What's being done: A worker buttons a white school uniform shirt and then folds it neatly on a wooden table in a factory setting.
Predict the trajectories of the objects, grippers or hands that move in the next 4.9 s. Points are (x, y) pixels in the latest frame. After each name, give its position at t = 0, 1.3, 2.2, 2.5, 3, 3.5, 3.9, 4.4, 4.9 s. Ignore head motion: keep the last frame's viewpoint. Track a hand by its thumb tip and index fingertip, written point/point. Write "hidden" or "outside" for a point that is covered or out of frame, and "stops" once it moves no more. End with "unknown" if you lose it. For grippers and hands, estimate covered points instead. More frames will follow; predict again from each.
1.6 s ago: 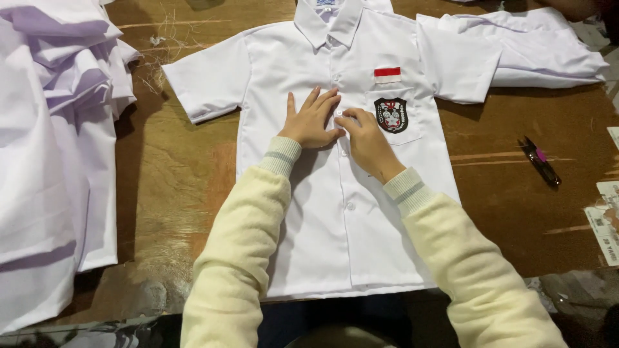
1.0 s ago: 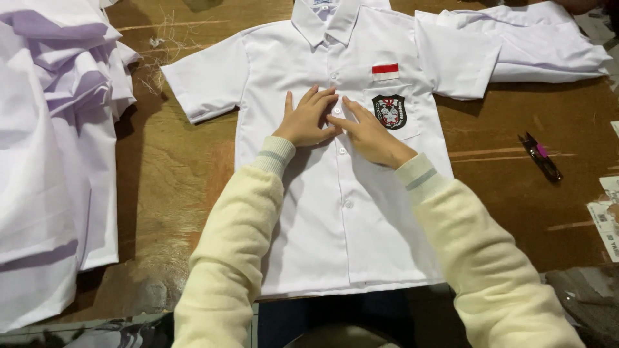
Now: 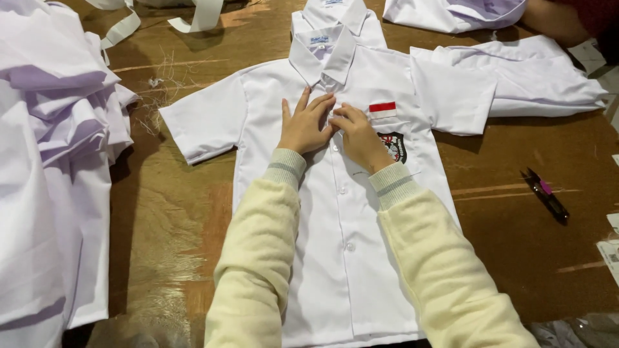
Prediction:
white school uniform shirt: (341, 188) (341, 189) (339, 182) (340, 186) (340, 201) (339, 186) (340, 197) stops
left hand: (331, 127)/(334, 100) (328, 101)/(326, 78) (324, 188)/(324, 159) (337, 295)/(328, 243) outside (359, 342)/(362, 340) (361, 334)/(362, 342) (366, 346)/outside (359, 329)/(357, 288)
right hand: (346, 127)/(330, 122) (335, 103)/(326, 89) (354, 177)/(355, 149) (359, 243)/(357, 207) (375, 235)/(367, 215) (355, 177)/(357, 179) (377, 170)/(373, 176) (415, 302)/(418, 270) (366, 337)/(364, 337)

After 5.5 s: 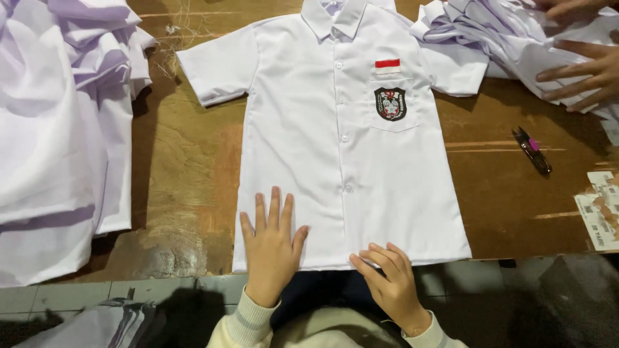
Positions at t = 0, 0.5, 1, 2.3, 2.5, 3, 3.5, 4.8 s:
white school uniform shirt: (344, 137) (344, 138) (344, 139) (343, 141) (341, 142) (342, 140) (342, 137) (345, 197)
left hand: (310, 226)/(297, 195) (259, 292)/(250, 277) (285, 278)/(271, 237) (230, 103)/(208, 98) (263, 127)/(245, 127) (253, 124)/(244, 128) (250, 119)/(253, 128) (265, 111)/(260, 105)
right hand: (361, 266)/(353, 258) (360, 270)/(355, 260) (393, 256)/(405, 221) (438, 104)/(452, 100) (427, 107)/(438, 107) (433, 101)/(432, 105) (432, 115)/(432, 118) (455, 137)/(460, 133)

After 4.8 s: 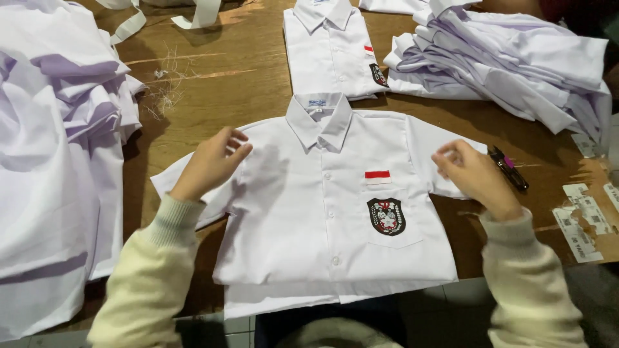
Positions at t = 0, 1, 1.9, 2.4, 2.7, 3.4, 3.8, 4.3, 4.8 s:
left hand: (250, 148)/(245, 142) (243, 127)/(240, 118) (249, 139)/(243, 126) (252, 139)/(245, 127) (252, 138)/(245, 127) (252, 138)/(245, 127) (245, 136)/(238, 125) (283, 119)/(275, 111) (298, 105)/(290, 97)
right hand: (433, 160)/(438, 155) (405, 126)/(410, 115) (334, 151)/(337, 150) (534, 105)/(552, 123) (571, 127)/(583, 127) (486, 104)/(474, 102) (393, 116)/(401, 104) (360, 111)/(366, 95) (343, 97)/(348, 93)

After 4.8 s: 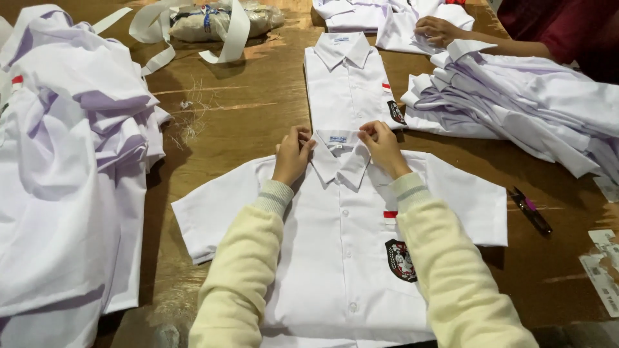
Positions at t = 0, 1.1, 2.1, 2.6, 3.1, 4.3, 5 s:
left hand: (314, 139)/(306, 131) (302, 151)/(300, 148) (307, 148)/(303, 144) (303, 149)/(299, 148) (314, 137)/(311, 136) (361, 143)/(353, 143) (356, 146)/(356, 131)
right hand: (358, 132)/(363, 128) (358, 139)/(354, 124) (324, 141)/(327, 132) (322, 137)/(328, 132) (321, 130)/(326, 132) (375, 145)/(376, 143) (366, 140)/(369, 139)

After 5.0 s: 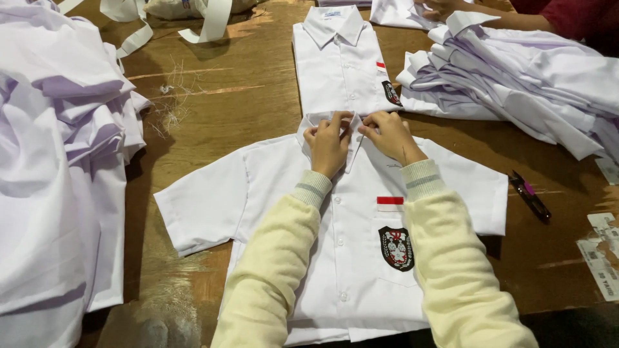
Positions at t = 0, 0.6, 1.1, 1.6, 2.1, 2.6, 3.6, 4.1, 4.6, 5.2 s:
white school uniform shirt: (340, 251) (341, 251) (340, 252) (340, 249) (343, 248) (342, 245) (352, 235) (364, 221) (383, 200) (344, 216)
left hand: (350, 134)/(350, 118) (325, 127)/(330, 126) (311, 124)/(307, 114) (311, 118)/(300, 120) (321, 118)/(305, 119) (309, 108)/(309, 112) (282, 91)/(263, 85) unknown
right hand: (360, 127)/(364, 126) (354, 123)/(362, 125) (352, 126)/(362, 126) (355, 122)/(365, 124) (356, 120)/(364, 124) (358, 118)/(363, 126) (485, 155)/(483, 147) unknown

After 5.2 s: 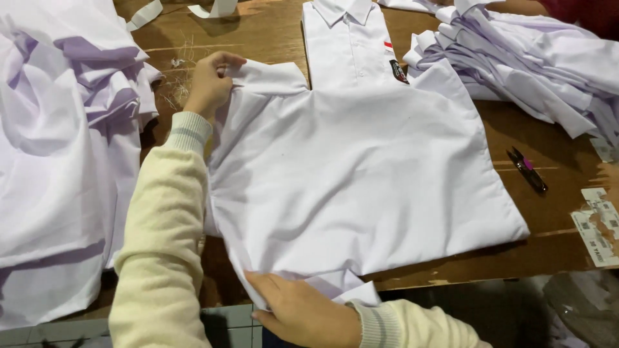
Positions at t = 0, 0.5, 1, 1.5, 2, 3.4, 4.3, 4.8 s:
white school uniform shirt: (353, 179) (330, 176) (327, 177) (330, 178) (332, 187) (335, 195) stops
left hand: (226, 83)/(245, 65) (225, 87)/(226, 77) (179, 253)/(169, 278) (177, 267)/(184, 281) (204, 286)/(193, 306) (224, 104)/(215, 109) (222, 100)/(212, 108) (216, 99)/(211, 103)
right hand: (258, 313)/(246, 272) (294, 285)/(282, 258) (479, 237)/(486, 245) (489, 228)/(497, 233) (493, 236)/(503, 231) (445, 94)/(449, 103) (451, 92)/(454, 104) (452, 90)/(456, 97)

